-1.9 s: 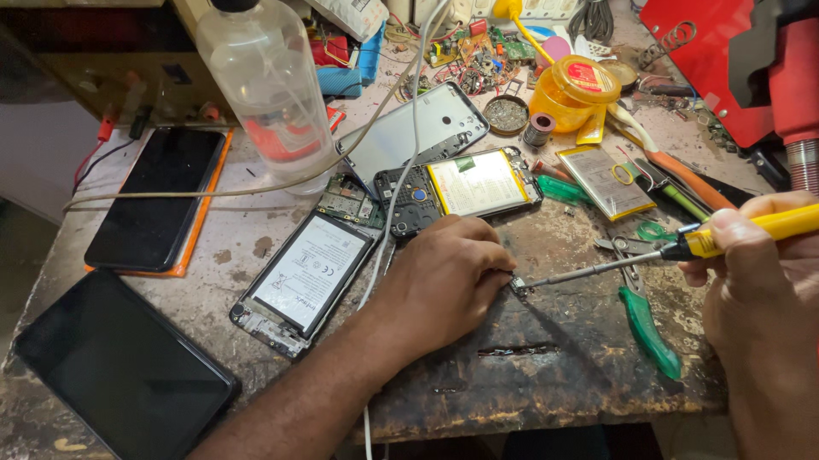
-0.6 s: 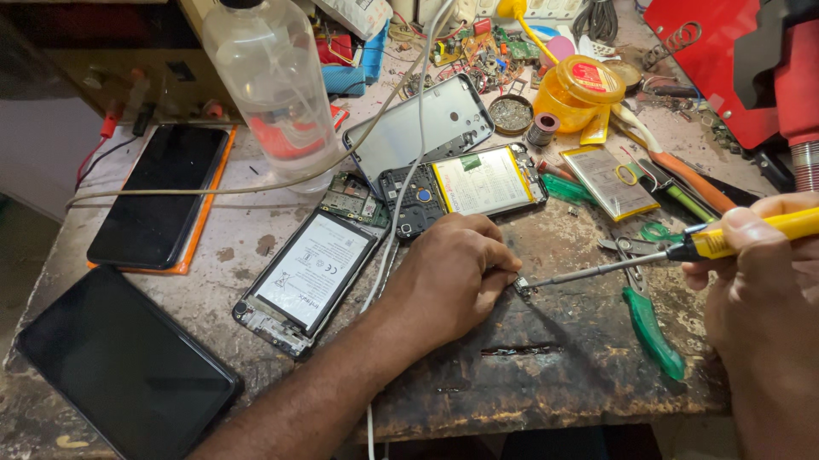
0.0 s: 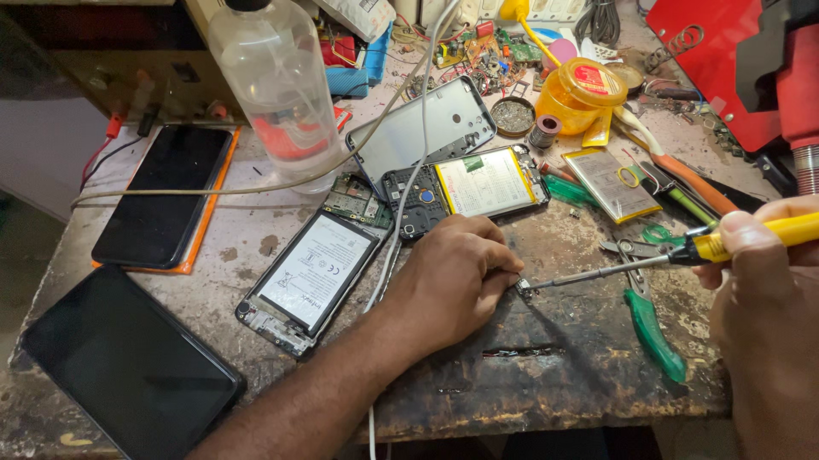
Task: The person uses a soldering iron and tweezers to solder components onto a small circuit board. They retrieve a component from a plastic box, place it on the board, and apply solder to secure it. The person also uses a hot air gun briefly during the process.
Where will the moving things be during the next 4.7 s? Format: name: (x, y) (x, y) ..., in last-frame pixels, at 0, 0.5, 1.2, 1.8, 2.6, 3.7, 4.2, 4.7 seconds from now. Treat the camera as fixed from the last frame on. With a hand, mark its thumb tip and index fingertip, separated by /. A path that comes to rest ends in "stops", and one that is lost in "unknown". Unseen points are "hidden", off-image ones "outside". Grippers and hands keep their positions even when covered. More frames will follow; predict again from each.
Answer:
yellow-handled soldering iron: (697, 252) (695, 253) (691, 242) (695, 239) (687, 233) (687, 234) (693, 250) (689, 248)
right hand: (741, 221)/(748, 233) (738, 228)/(750, 230) (736, 217)/(750, 216) (738, 214)/(748, 218) (727, 197)/(743, 199) (729, 199)/(736, 214) (728, 225)/(737, 233) (725, 221)/(744, 225)

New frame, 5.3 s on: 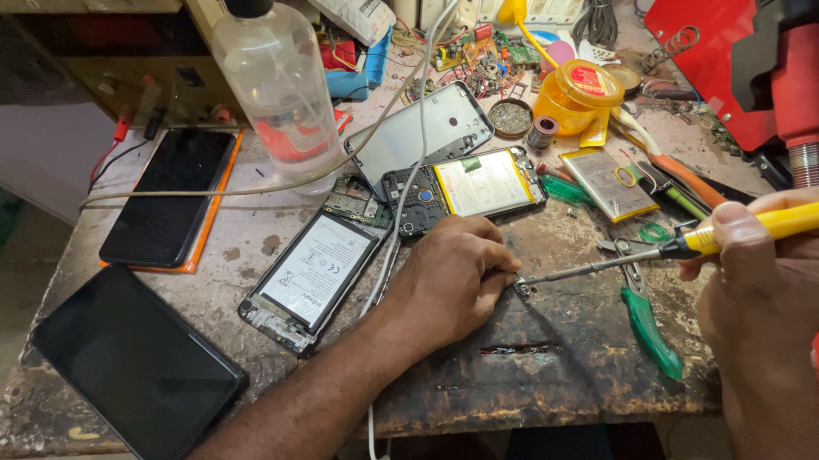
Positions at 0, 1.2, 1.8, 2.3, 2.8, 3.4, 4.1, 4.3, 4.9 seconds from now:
right hand: (732, 207)/(734, 224) (735, 210)/(741, 216) (739, 221)/(746, 224) (738, 212)/(736, 224) (735, 215)/(739, 228) (730, 226)/(742, 232) (745, 226)/(740, 235) (747, 225)/(742, 234) (741, 230)/(750, 233)

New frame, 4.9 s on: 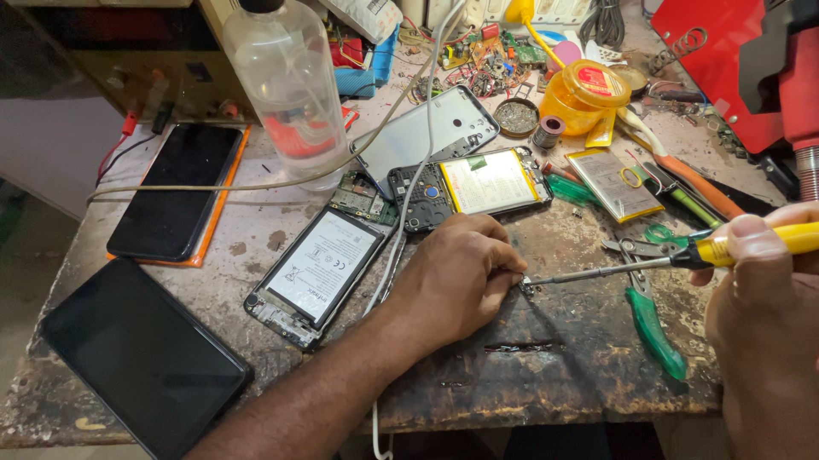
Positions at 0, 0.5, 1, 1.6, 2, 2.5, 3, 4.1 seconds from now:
right hand: (746, 230)/(754, 233) (746, 228)/(753, 230) (748, 216)/(754, 222) (745, 210)/(749, 220) (738, 226)/(742, 234) (741, 219)/(747, 235) stops

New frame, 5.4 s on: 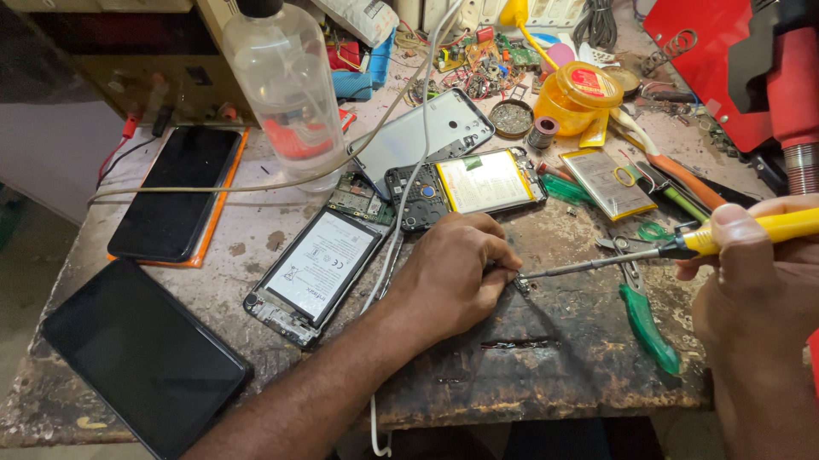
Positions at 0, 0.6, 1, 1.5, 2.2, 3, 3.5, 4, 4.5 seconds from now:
yellow-handled soldering iron: (686, 244) (688, 243) (734, 232) (765, 214) outside outside (817, 191) outside (750, 161)
metal tweezers: (393, 258) (393, 258) (393, 258) hidden hidden (383, 263) (370, 217) (517, 361) (459, 252)
left hand: (506, 277)/(515, 268) (502, 277)/(513, 267) (497, 275)/(510, 266) (441, 176)/(450, 158) (630, 155)/(646, 151) (371, 316)/(356, 299) (340, 211)/(324, 208) (538, 367)/(517, 351) (494, 284)/(485, 261)
right hand: (729, 213)/(733, 234) (737, 218)/(749, 228) (795, 212)/(781, 232) outside/(781, 225) outside outside/(804, 240) outside/(814, 236) outside/(817, 239) (791, 177)/(770, 173)

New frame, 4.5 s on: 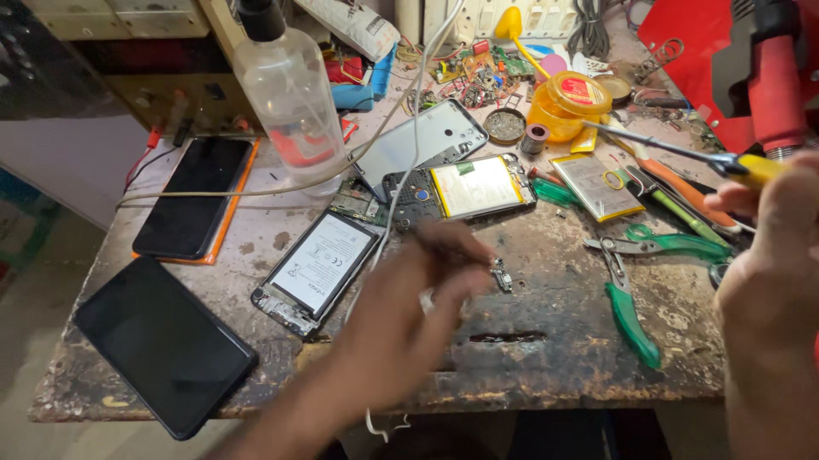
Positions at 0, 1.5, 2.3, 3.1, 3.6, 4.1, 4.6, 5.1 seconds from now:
yellow-handled soldering iron: (738, 166) (762, 258) (745, 261) (716, 269) (709, 274) (710, 277) (714, 280) (720, 280)
metal tweezers: (450, 252) (439, 301) (436, 306) (444, 310) (447, 311) stops
left hand: (483, 282)/(476, 261) (488, 301)/(470, 283) (476, 298)/(458, 290) (474, 312)/(462, 293) (477, 309)/(463, 300) (479, 306)/(467, 301) (479, 307)/(465, 299) (479, 305)/(465, 293)
right hand: (778, 181)/(759, 177) outside/(783, 269) (794, 278)/(765, 273) (771, 251)/(738, 266) (757, 252)/(735, 268) (757, 258)/(736, 274) (753, 263)/(729, 282) (762, 265)/(737, 284)

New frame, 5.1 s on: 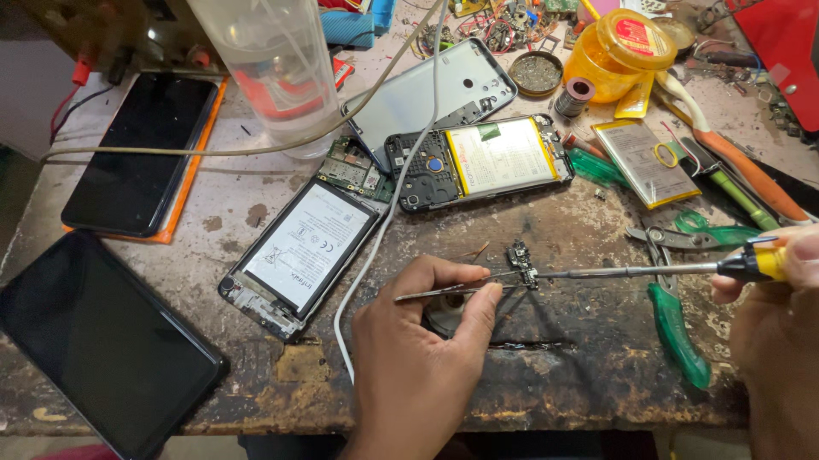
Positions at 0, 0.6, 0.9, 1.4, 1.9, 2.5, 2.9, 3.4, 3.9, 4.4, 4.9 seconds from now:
metal tweezers: (457, 287) (457, 286) (458, 285) (456, 283) (457, 282) (457, 274) (456, 268) stops
left hand: (492, 291)/(475, 275) (493, 290)/(477, 274) (492, 289)/(478, 273) (491, 287)/(477, 271) (492, 286)/(478, 271) (494, 281)/(480, 267) (492, 275)/(480, 263) stops
right hand: (803, 252)/(769, 271) (798, 255)/(761, 271) (793, 252)/(764, 274) (799, 259)/(764, 278) (798, 256)/(765, 274) (802, 265)/(763, 281) (798, 268)/(757, 281) (802, 268)/(755, 280) stops

